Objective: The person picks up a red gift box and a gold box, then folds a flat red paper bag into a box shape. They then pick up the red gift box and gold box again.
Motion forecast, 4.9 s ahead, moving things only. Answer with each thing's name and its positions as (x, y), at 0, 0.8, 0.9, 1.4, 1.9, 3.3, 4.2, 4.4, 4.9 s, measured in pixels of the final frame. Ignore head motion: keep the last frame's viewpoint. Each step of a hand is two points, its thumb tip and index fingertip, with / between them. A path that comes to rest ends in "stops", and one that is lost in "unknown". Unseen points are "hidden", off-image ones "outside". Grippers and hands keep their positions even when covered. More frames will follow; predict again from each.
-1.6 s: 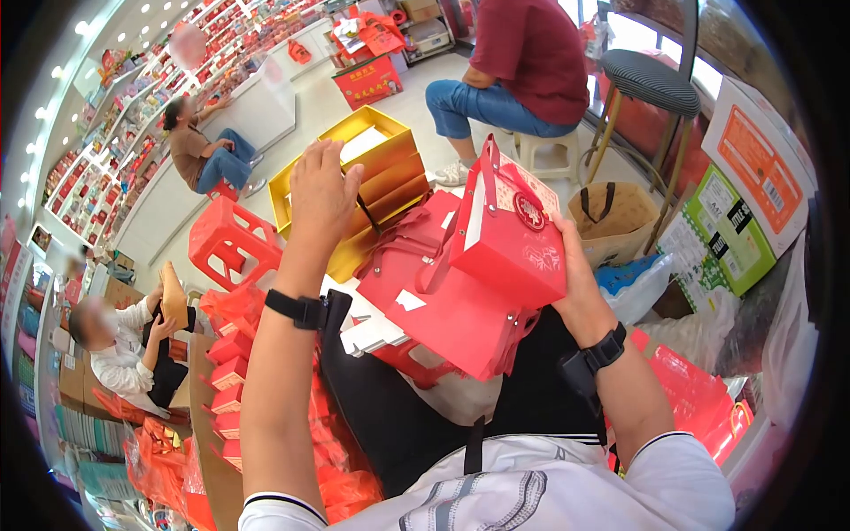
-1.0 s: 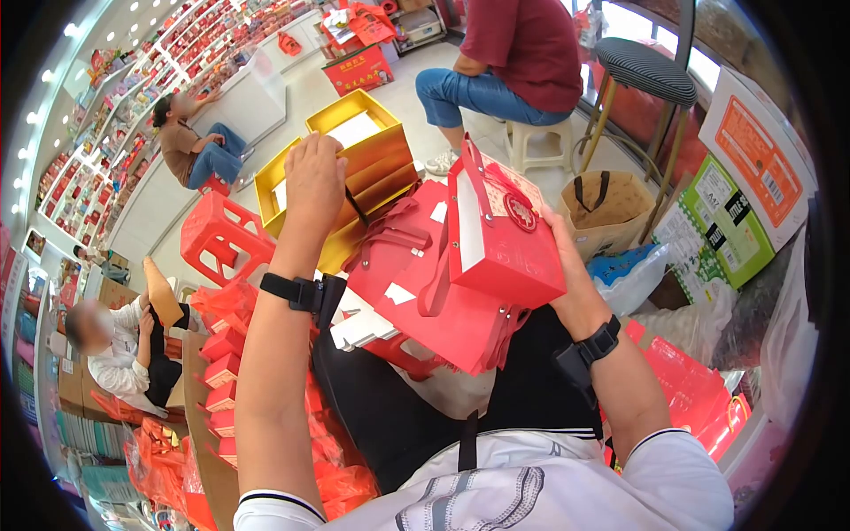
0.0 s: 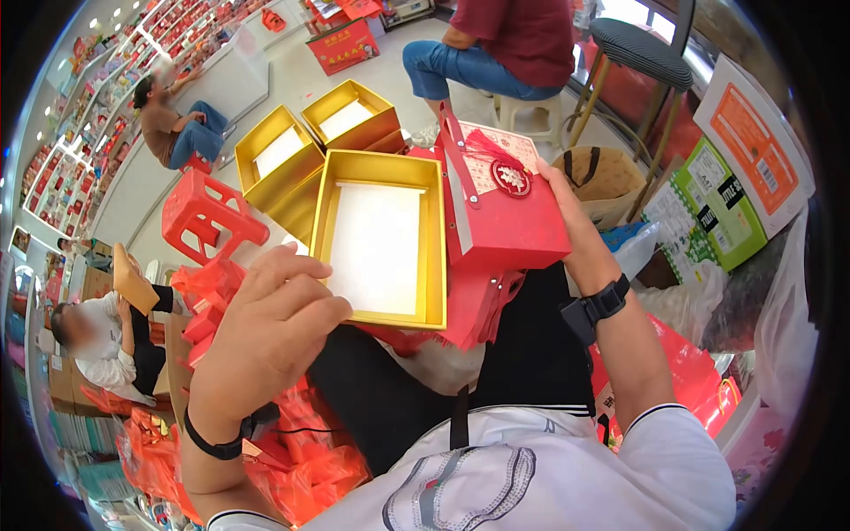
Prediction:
red gift box sleeve with tassel: (505, 199) (472, 226) (468, 228) (443, 242) (374, 305) (183, 382) (190, 387) stops
gold box tray with white lining: (380, 240) (356, 253) (352, 257) (341, 274) (313, 332) hidden hidden hidden hidden
red gift box sleeve with tassel: (467, 303) (467, 303) (467, 303) (467, 303) (467, 303) (467, 303) (441, 257) (440, 259) (446, 234)
left hand: (322, 328)/(339, 311) (325, 326)/(334, 312) (322, 327)/(327, 314) (338, 343)/(333, 323) (331, 370)/(313, 322) (177, 369)/(171, 357) (376, 287)/(373, 281) (377, 286)/(376, 280) (366, 271)/(375, 259)
right hand: (541, 160)/(508, 161) (503, 179)/(475, 188) (498, 179)/(471, 190) (475, 193)/(451, 203) (417, 242)/(394, 248) (453, 197)/(432, 210) (507, 201)/(511, 195) (505, 202)/(508, 194) (537, 166)/(530, 174)

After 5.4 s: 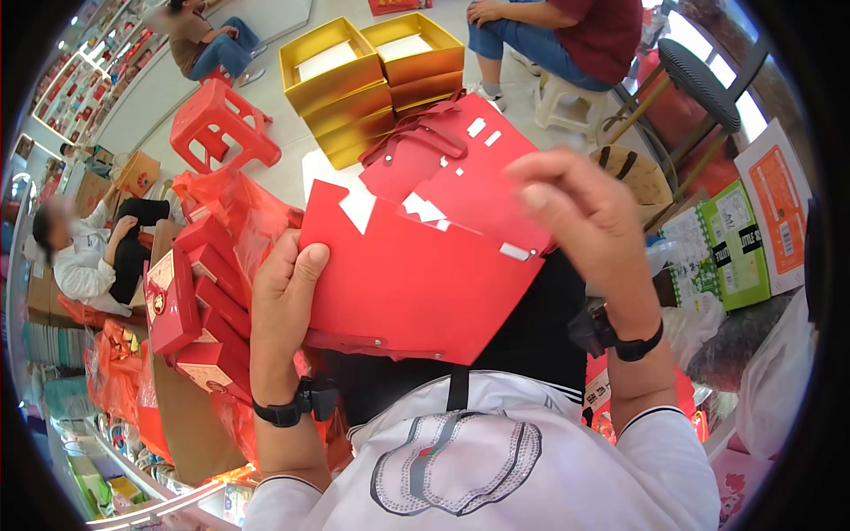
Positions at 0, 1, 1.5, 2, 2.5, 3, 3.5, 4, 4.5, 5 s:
red gift box sleeve with tassel: (412, 281) (382, 327) (388, 355) (358, 231) (473, 150) (513, 151) (505, 170) (510, 172) (506, 180) (502, 186)
left hand: (318, 242)/(331, 241) (355, 279)/(343, 271) (366, 369)/(345, 307) (287, 265)/(292, 240) (403, 176)/(394, 146) (405, 125)/(410, 108) (422, 147)/(413, 127) (424, 157)/(405, 124) (399, 153)/(417, 121) (406, 154)/(420, 141)
right hand: (530, 194)/(516, 174) (401, 323)/(388, 321) (400, 323)/(380, 315) (436, 229)/(438, 181) (547, 164)/(545, 123) (587, 133)/(552, 116) (564, 148)/(549, 128) (575, 143)/(550, 118) (548, 161)/(530, 140) (544, 163)/(526, 140)

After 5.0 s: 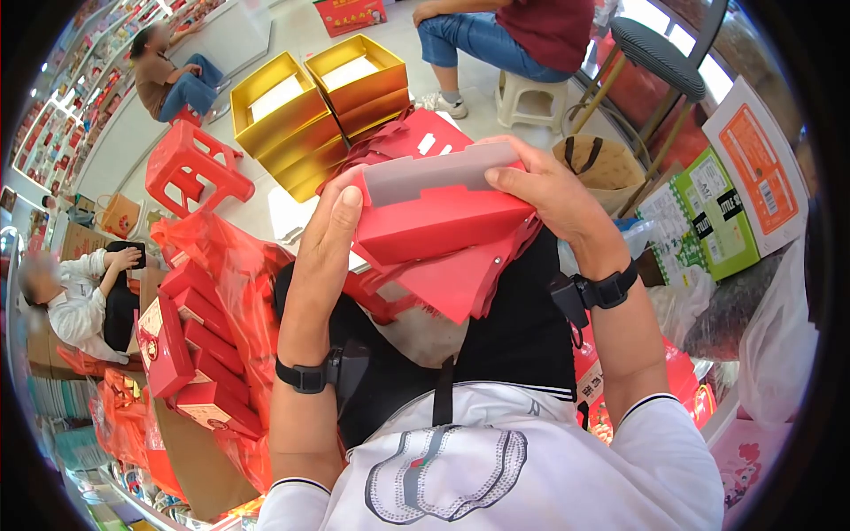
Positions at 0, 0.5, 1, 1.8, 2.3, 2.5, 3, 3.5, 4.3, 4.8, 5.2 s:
red gift box sleeve with tassel: (438, 206) (437, 209) (438, 211) (441, 216) (439, 219) (438, 221) (436, 222) (435, 217) (439, 211) (435, 209) (402, 201)
left hand: (347, 186)/(365, 169) (374, 198)/(361, 168) (366, 203)/(358, 161) (363, 192)/(373, 188) (378, 196)/(385, 184) (382, 196)/(385, 185) (398, 199)/(391, 194) (426, 245)/(380, 161) (429, 242)/(380, 162) (403, 261)/(350, 188) (412, 281)/(395, 237)
right hand: (489, 171)/(472, 149) (486, 170)/(470, 153) (487, 177)/(469, 161) (500, 154)/(487, 167) (485, 186)/(477, 178) (478, 193)/(474, 181) (476, 194)/(475, 183) (472, 193)/(470, 166) (465, 213)/(473, 157) (479, 210)/(488, 152) (546, 162)/(484, 178)

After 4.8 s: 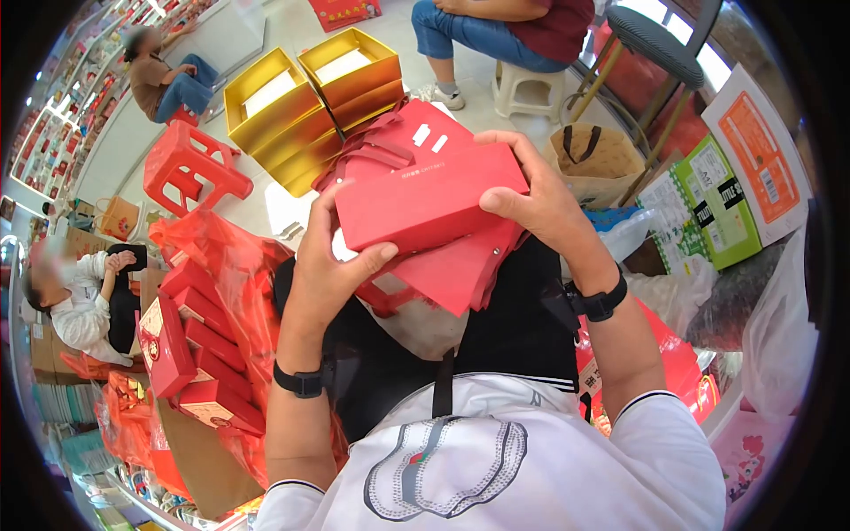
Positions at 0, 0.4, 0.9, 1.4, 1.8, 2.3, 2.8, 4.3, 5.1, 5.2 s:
red gift box sleeve with tassel: (429, 199) (389, 191) (475, 188) (509, 185) (497, 193) (494, 188) (493, 190) (451, 215) (331, 279) (277, 287)
gold box tray with white lining: (270, 96) (270, 96) (270, 96) (270, 96) (267, 94) (272, 96) (333, 273) (342, 233) hidden hidden
left hand: (398, 253)/(344, 180) (406, 273)/(385, 228) (286, 167)/(253, 117) (242, 140)/(228, 111) (244, 141)/(237, 118) (229, 152)/(225, 140) (297, 417)/(251, 365) (365, 323)/(338, 262) (300, 327)/(289, 281) (249, 328)/(249, 296)
right hand: (473, 199)/(482, 140) (542, 149)/(479, 167) (522, 159)/(486, 153) (501, 192)/(466, 179) (519, 184)/(470, 175) (522, 178)/(475, 168) (526, 147)/(487, 152) (494, 163)/(468, 169) (383, 218)/(368, 229) (377, 219)/(363, 230)

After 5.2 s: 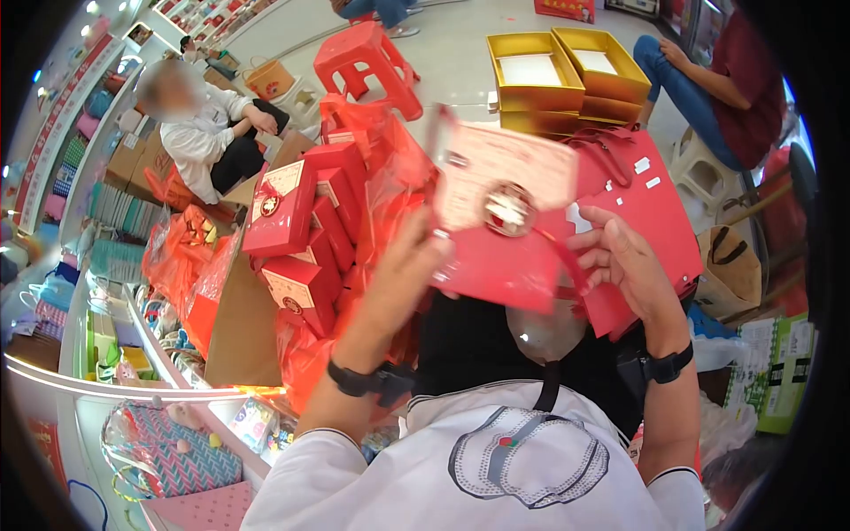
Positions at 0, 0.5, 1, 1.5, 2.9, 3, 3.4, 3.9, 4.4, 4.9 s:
red gift box sleeve with tassel: (502, 219) (272, 199) (299, 200) stops
red folding paper gift sleeve: (637, 212) (637, 212) (637, 212) (659, 252) (663, 255) (671, 254) (690, 256) (692, 252) (699, 282) (645, 281)
left hand: (444, 240)/(448, 210) (228, 220)/(236, 221) (505, 217)/(506, 209) (560, 223)/(554, 215) (576, 226)/(568, 206) (584, 224)/(577, 203) (591, 211)/(589, 200) (613, 218)/(617, 203) (602, 227)/(597, 185) (560, 225)/(547, 225)
right hand: (612, 217)/(579, 216) (676, 193)/(650, 191) (677, 220)/(683, 211) (684, 243)/(692, 229) (688, 234)/(692, 232) (690, 232)/(696, 233) (725, 229)/(718, 242) (725, 242)/(716, 239) (721, 260)/(704, 242) (677, 272)/(674, 248)

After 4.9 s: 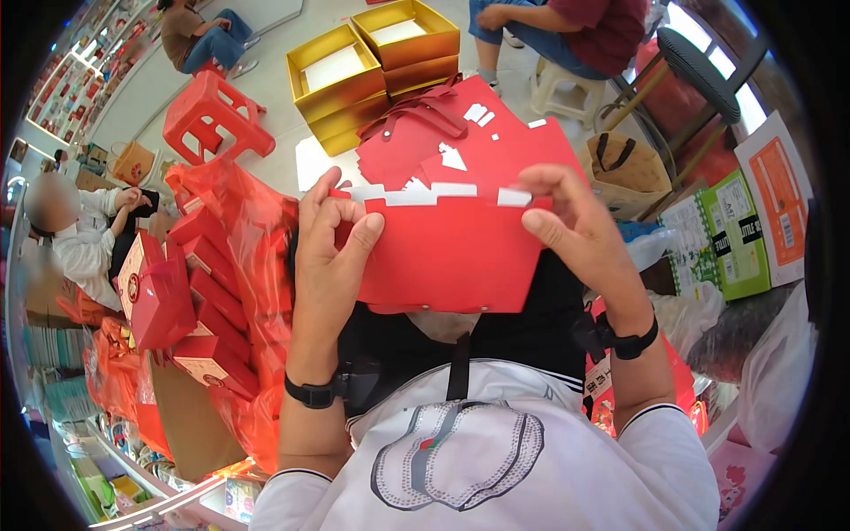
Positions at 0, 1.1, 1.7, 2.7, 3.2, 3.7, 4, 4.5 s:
red folding paper gift sleeve: (445, 252) (440, 265) (450, 186) (517, 169) (524, 163) (529, 170) (517, 169) (527, 169)
left hand: (376, 218)/(365, 223) (381, 272)/(378, 242) (380, 207)/(394, 186) (463, 147)/(449, 131) (467, 145)/(447, 99) (478, 135)/(466, 99) (465, 157)/(466, 113) (458, 128)/(474, 119)
right hand: (529, 209)/(522, 184) (545, 176)/(560, 124) (535, 193)/(530, 166) (593, 157)/(589, 123) (611, 142)/(576, 112) (583, 155)/(560, 124) (572, 157)/(555, 128) (598, 122)/(566, 127)

